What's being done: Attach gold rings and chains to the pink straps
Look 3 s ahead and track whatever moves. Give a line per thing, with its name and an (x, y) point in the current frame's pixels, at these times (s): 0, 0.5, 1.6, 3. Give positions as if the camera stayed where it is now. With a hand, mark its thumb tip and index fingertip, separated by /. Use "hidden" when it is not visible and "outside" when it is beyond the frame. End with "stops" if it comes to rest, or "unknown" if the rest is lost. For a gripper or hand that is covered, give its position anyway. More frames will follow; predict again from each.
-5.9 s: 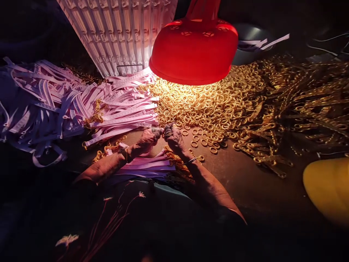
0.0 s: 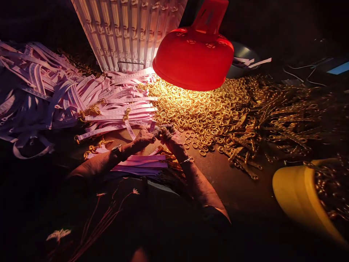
pink strap: (152, 131) (153, 132) (159, 123) (140, 165)
left hand: (159, 136)/(158, 137) (156, 137)/(158, 137) (165, 119)/(163, 125) (163, 156)/(155, 157)
right hand: (161, 130)/(162, 131) (164, 128)/(161, 132) (179, 113)/(180, 117) (154, 160)/(160, 159)

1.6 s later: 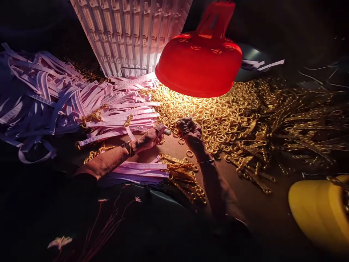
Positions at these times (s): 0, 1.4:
pink strap: (160, 130) (139, 175)
left hand: (167, 125)/(165, 132) (163, 166)/(155, 166)
right hand: (181, 120)/(182, 124) (154, 170)/(160, 168)

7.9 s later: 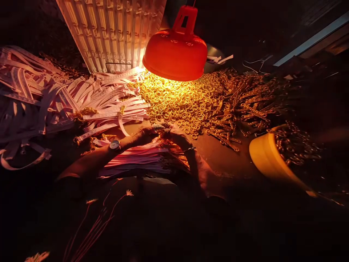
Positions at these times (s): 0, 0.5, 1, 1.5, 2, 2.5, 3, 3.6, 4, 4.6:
pink strap: (146, 142) (150, 143) (151, 141) (151, 133) (149, 125) (153, 122) (152, 125) (145, 148) (132, 148) (143, 151)
left hand: (159, 134)/(162, 130) (160, 130)/(157, 135) (160, 131)/(157, 134) (161, 131)/(154, 134) (158, 120)/(151, 127) (159, 118)/(152, 123) (162, 125)/(156, 128) (163, 136)/(156, 139) (165, 152)/(158, 157) (153, 142)/(146, 145)

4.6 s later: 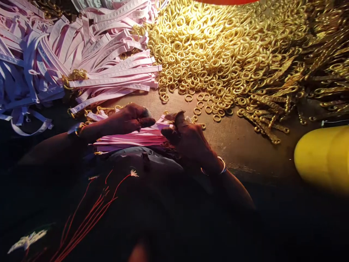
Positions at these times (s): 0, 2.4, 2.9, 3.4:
pink strap: hidden (148, 72) (159, 79) (153, 94)
gold chain: hidden (253, 94) (168, 90) (167, 95)
left hand: (154, 124)/(144, 126) (149, 74)/(149, 73) (164, 98)/(157, 89) (170, 98)/(160, 100)
right hand: (162, 128)/(167, 125) (272, 101)/(257, 107) (179, 85)/(177, 86) (172, 83)/(173, 84)

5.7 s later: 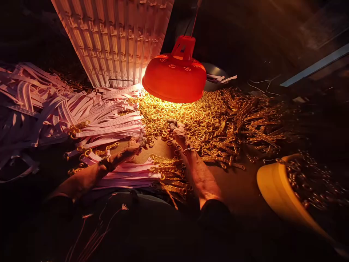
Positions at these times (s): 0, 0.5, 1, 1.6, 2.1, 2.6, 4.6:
pink strap: (139, 142) (145, 140) (144, 141) (143, 141) (143, 138) (145, 137) (143, 140)
gold chain: (143, 144) (150, 145) (152, 146) (152, 147) (151, 144) (153, 142) (162, 159)
gold ring: hidden (161, 139) (152, 140) (152, 142) (150, 137) (152, 138) (152, 144)
left hand: (149, 142)/(150, 144) (151, 145)/(152, 146) (148, 144)/(148, 146) (150, 146)/(148, 149) (148, 140)/(143, 141) (153, 141)/(148, 143) (152, 142)/(148, 143)

